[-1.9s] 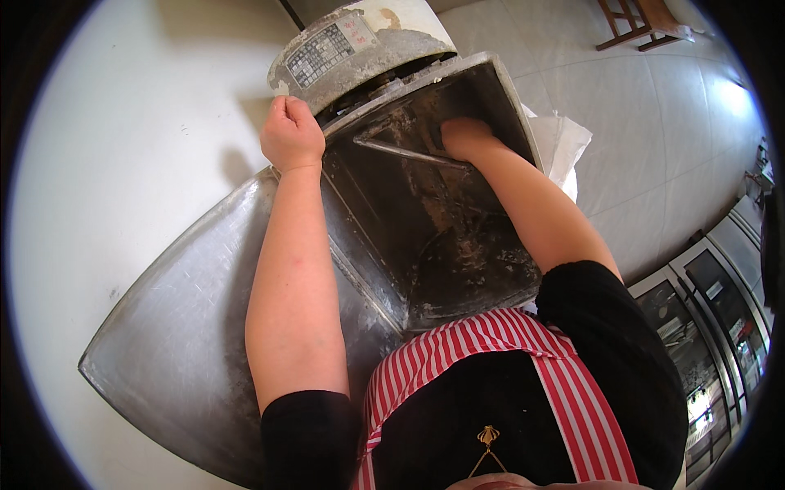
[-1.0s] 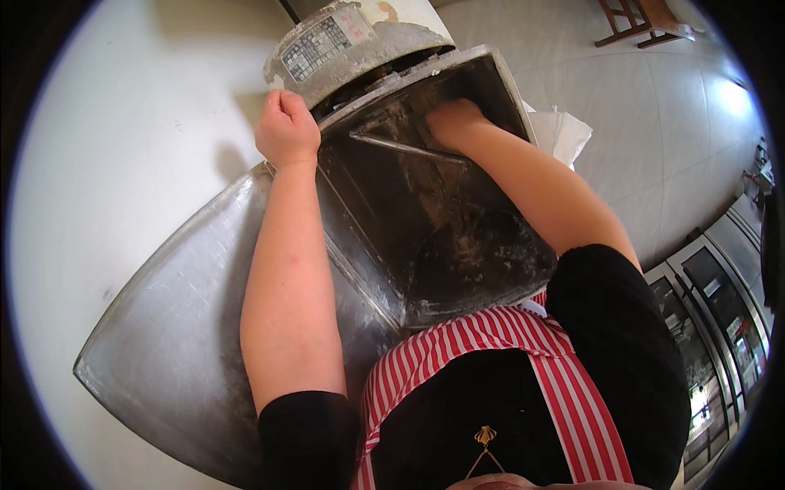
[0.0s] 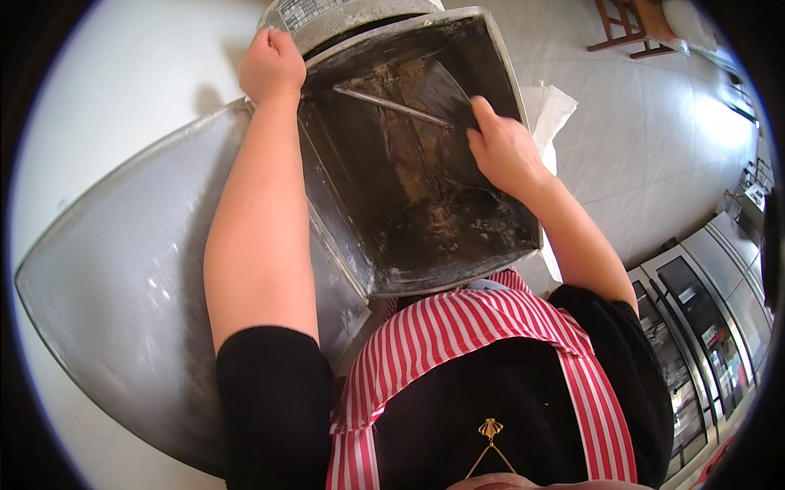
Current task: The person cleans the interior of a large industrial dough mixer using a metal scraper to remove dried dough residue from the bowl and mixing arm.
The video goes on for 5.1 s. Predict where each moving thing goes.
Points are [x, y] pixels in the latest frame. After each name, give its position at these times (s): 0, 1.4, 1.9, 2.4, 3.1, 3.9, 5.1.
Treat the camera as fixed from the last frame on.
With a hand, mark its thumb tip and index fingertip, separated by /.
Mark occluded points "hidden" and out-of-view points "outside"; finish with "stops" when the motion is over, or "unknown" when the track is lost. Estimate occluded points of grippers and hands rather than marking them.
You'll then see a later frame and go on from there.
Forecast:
metal scraper with dark handle: [451, 103] [429, 184] [393, 153] [394, 157] [394, 164] [393, 129] [402, 106]
left hand: [275, 32]/[281, 39] [428, 323]/[416, 313] [419, 344]/[405, 338] [416, 340]/[403, 333] [416, 329]/[404, 319] [418, 326]/[408, 315] [426, 321]/[418, 312]
right hand: [473, 136]/[477, 115] [455, 194]/[442, 177] [408, 148]/[407, 143] [410, 165]/[406, 158] [416, 167]/[415, 163] [427, 136]/[412, 126] [430, 105]/[411, 98]

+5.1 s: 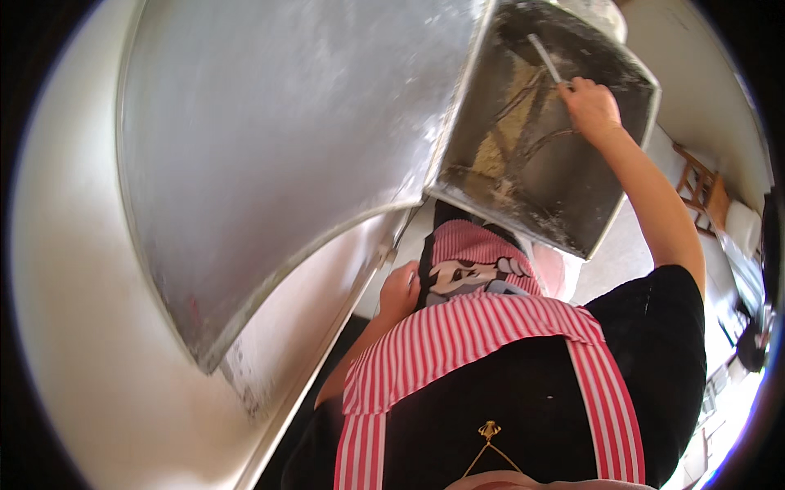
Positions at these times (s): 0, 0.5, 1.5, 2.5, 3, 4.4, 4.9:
metal scraper with dark handle: [556, 87] [558, 164] [614, 230] [549, 116] [524, 113] [511, 101] [508, 99]
left hand: [417, 279]/[415, 265] [402, 278]/[404, 265] [416, 252]/[417, 237] [496, 197]/[479, 201] [498, 198]/[482, 200] stops
right hand: [575, 103]/[565, 89] [585, 193]/[585, 179] [604, 276]/[612, 259] [557, 130]/[552, 129] [534, 135]/[531, 122] [533, 136]/[528, 121] [524, 146]/[519, 140]

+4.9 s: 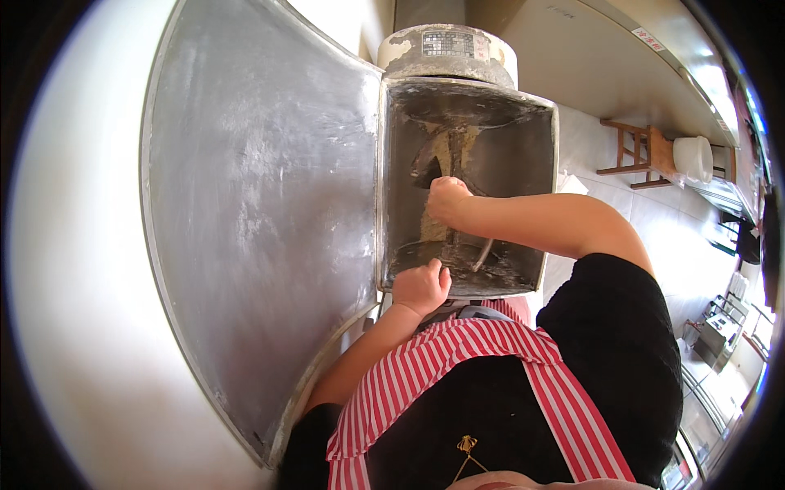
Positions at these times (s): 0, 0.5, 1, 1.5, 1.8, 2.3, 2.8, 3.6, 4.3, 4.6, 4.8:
metal scraper with dark handle: [429, 175] [430, 178] [432, 178] [447, 182] [441, 176] [435, 153] [444, 146] [461, 141] [476, 176] [465, 181] [472, 182]
right hand: [454, 212]/[449, 207] [452, 207]/[452, 193] [460, 201]/[456, 197] [469, 192]/[454, 181] [448, 196]/[450, 179] [434, 170]/[437, 170] [443, 161]/[443, 163] [482, 155]/[478, 148] [476, 192]/[480, 181] [468, 194]/[470, 187] [472, 192]/[473, 186]

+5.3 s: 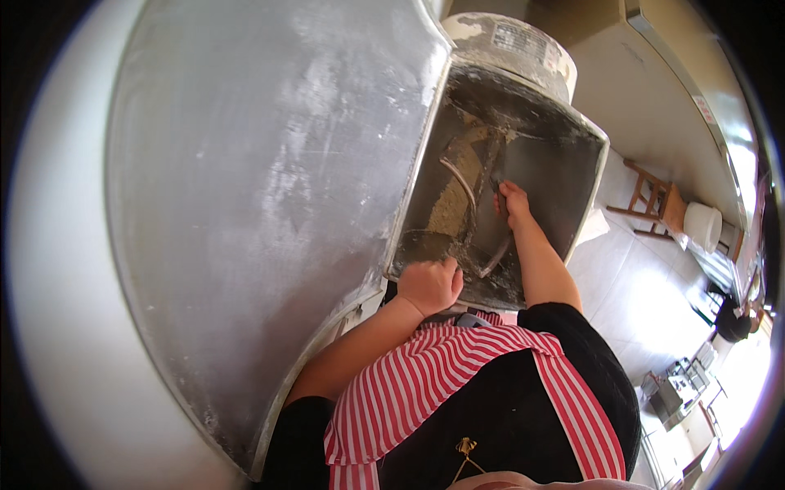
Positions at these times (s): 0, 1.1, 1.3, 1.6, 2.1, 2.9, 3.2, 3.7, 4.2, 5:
metal scraper with dark handle: [499, 179] [517, 199] [502, 221] [481, 231] [482, 244] [504, 263] [504, 268] [504, 277] [525, 229] [508, 159]
left hand: [458, 273]/[446, 275] [449, 270]/[444, 272] [448, 271]/[445, 271] [448, 273]/[445, 273] [446, 274]/[442, 274] [445, 271]/[442, 272] [439, 266]/[436, 266] [434, 249]/[426, 250] [440, 256]/[432, 256] [437, 270]/[432, 271]
right hand: [500, 184]/[500, 182] [515, 210]/[515, 210] [515, 236]/[514, 227] [500, 238]/[500, 236] [494, 258]/[493, 255] [512, 276]/[513, 275] [520, 284]/[520, 281] [515, 303]/[515, 300] [518, 259]/[521, 232] [504, 161]/[501, 163]

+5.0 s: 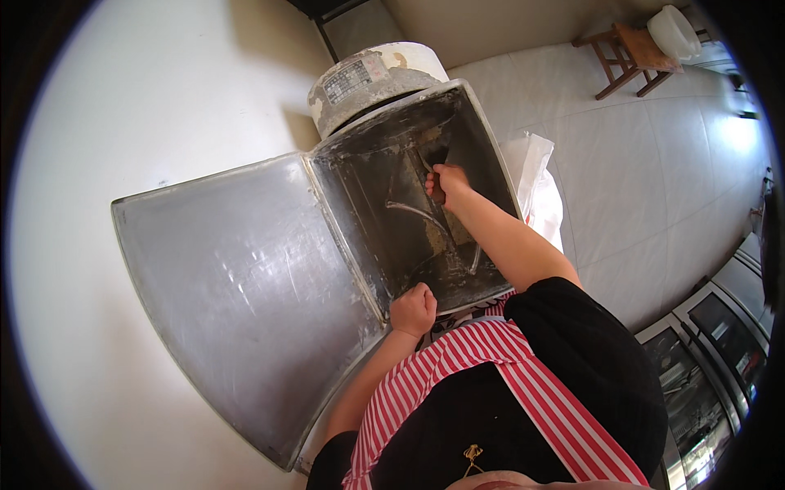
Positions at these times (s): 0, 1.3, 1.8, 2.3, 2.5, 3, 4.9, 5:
metal scraper with dark handle: [437, 159] [434, 160] [407, 172] [402, 157] [409, 168] [418, 166] [454, 247] [454, 248]
right hand: [435, 164]/[434, 168] [430, 172]/[427, 174] [424, 191]/[410, 174] [415, 169]/[410, 161] [425, 181]/[422, 174] [422, 178]/[420, 170] [479, 259]/[476, 251] [479, 260]/[476, 251]

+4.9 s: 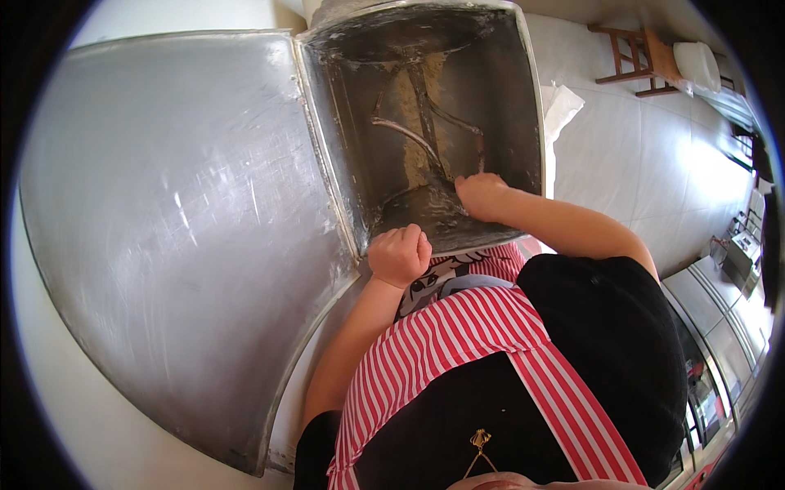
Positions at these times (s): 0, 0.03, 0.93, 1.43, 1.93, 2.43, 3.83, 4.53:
metal scraper with dark handle: [445, 183] [445, 184] [439, 194] [431, 178] hidden hidden [459, 67] [514, 156]
right hand: [473, 201]/[470, 191] [472, 201]/[469, 192] [464, 206]/[457, 195] [464, 207]/[459, 201] [425, 189]/[423, 181] [421, 177]/[417, 175] [473, 85]/[471, 83] [547, 182]/[542, 160]

